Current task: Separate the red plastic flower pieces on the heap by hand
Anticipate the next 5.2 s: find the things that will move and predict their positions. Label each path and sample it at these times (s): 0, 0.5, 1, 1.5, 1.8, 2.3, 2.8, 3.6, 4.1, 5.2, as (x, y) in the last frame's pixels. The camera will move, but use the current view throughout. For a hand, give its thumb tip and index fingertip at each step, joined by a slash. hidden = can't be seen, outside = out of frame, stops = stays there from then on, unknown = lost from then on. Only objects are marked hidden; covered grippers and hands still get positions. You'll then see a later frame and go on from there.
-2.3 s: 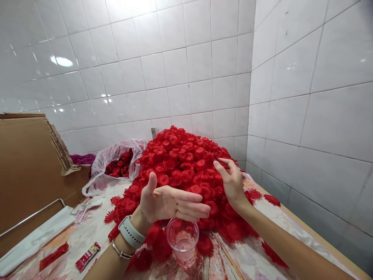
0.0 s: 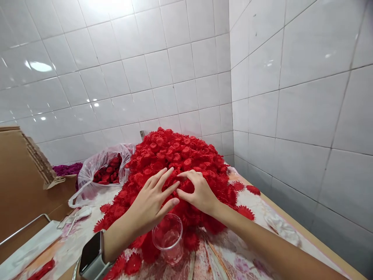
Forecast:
small stack of red plastic flower pieces: (184, 184) (184, 183) (186, 180) (187, 179) (185, 182) (189, 177) (186, 181) (179, 181) (173, 185) (173, 188)
left hand: (176, 198)/(179, 184) (172, 192)/(180, 187) (178, 249)/(171, 256) (179, 255)/(168, 257) (175, 190)/(179, 178) (180, 182)/(187, 181) (172, 186)/(181, 178) (174, 184)/(173, 179) (176, 187)/(177, 186) (175, 188)/(176, 187)
right hand: (177, 190)/(176, 181) (178, 188)/(179, 180) (180, 184)/(181, 176) (180, 184)/(181, 176) (178, 188)/(179, 179) (183, 183)/(184, 174) (180, 185)/(182, 178) (176, 189)/(177, 179) (175, 191)/(173, 181) (175, 192)/(172, 184)

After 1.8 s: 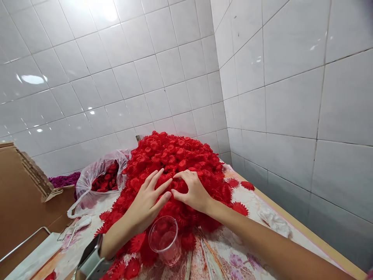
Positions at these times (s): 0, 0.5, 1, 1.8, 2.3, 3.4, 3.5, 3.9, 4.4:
small stack of red plastic flower pieces: (179, 184) (184, 179) (180, 183) (173, 184) (167, 188) (168, 191) (168, 190) (168, 190) (169, 186)
left hand: (168, 193)/(173, 181) (174, 184)/(182, 183) (167, 189)/(176, 181) (168, 187)/(168, 183) (170, 190)/(171, 189) (169, 191)/(171, 190) (169, 191)/(171, 190) (167, 189)/(169, 191) (167, 188)/(169, 186)
right hand: (172, 190)/(173, 182) (177, 185)/(178, 176) (174, 188)/(176, 180) (171, 192)/(171, 182) (170, 194)/(167, 184) (169, 195)/(166, 187) (169, 195)/(167, 187) (169, 194)/(167, 187) (175, 186)/(171, 185)

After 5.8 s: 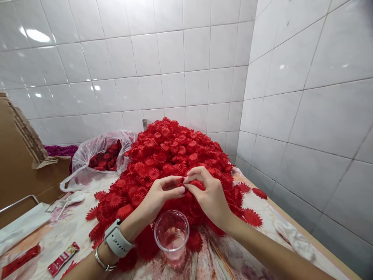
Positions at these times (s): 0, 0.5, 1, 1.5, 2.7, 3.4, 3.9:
small stack of red plastic flower pieces: (182, 184) (183, 183) (181, 180) (182, 184) (176, 179) (183, 186) (182, 185)
left hand: (187, 190)/(189, 181) (186, 188)/(188, 186) (180, 182)/(184, 176) (184, 189)/(187, 180) (180, 182)/(179, 175) (187, 191)/(189, 183) (179, 188)/(187, 185)
right hand: (188, 184)/(189, 179) (188, 179)/(192, 173) (191, 179)/(187, 176) (184, 186)/(188, 184) (201, 167)/(204, 167) (189, 185)/(190, 190) (190, 177)/(201, 177)

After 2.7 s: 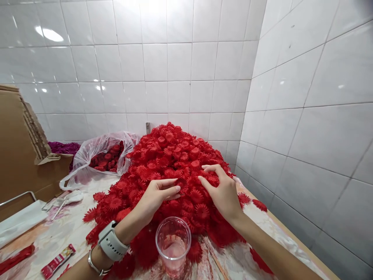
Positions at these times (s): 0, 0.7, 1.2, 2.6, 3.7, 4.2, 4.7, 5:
small stack of red plastic flower pieces: (178, 184) (185, 192) (184, 191) (186, 188) (160, 170) (183, 188) (186, 192) (183, 192)
left hand: (183, 188)/(181, 181) (189, 198)/(191, 189) (182, 194)/(189, 191) (187, 195)/(191, 189) (162, 175)/(165, 172) (188, 194)/(189, 190) (190, 196)/(192, 194) (188, 195)/(187, 195)
right hand: (204, 174)/(208, 174) (191, 192)/(192, 197) (194, 184)/(204, 184) (191, 188)/(197, 189) (193, 188)/(199, 190) (191, 192)/(186, 192) (195, 192)/(193, 199) (192, 188)/(202, 186)

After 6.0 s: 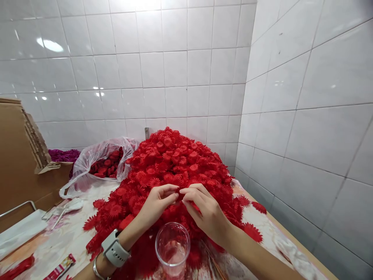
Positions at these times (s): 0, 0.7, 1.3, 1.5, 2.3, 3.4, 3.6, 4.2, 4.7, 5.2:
small stack of red plastic flower pieces: (180, 194) (182, 195) (183, 197) (179, 195) (183, 194) (174, 192) (169, 181) (187, 196) (182, 197) (184, 197)
left hand: (181, 196)/(181, 191) (186, 203)/(185, 196) (183, 201)/(187, 200) (182, 200)/(187, 198) (184, 197)/(188, 198) (168, 189)/(173, 188) (166, 183)/(168, 182) (189, 203)/(190, 200) (184, 200)/(183, 204) (184, 200)/(184, 207)
right hand: (189, 201)/(184, 208) (192, 197)/(187, 203) (189, 197)/(198, 199) (189, 194)/(203, 195) (189, 199)/(187, 202) (186, 200)/(198, 197) (194, 194)/(191, 196) (195, 196)/(197, 206) (193, 189)/(208, 191) (197, 187)/(211, 191)

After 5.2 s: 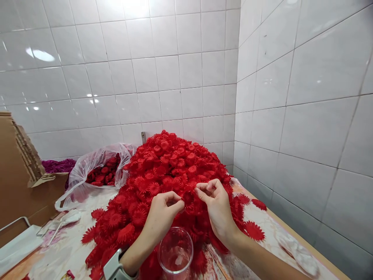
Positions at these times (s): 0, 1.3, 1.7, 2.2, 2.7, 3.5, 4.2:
left hand: (184, 203)/(185, 210) (181, 201)/(182, 199) (183, 200)/(185, 200) (186, 203)/(188, 204) (186, 203)/(187, 205) (172, 198)/(179, 196) (182, 202)/(186, 203)
right hand: (197, 189)/(211, 192) (189, 200)/(187, 204) (188, 199)/(183, 198) (191, 199)/(192, 200) (191, 193)/(206, 190) (185, 204)/(201, 201) (189, 201)/(186, 201)

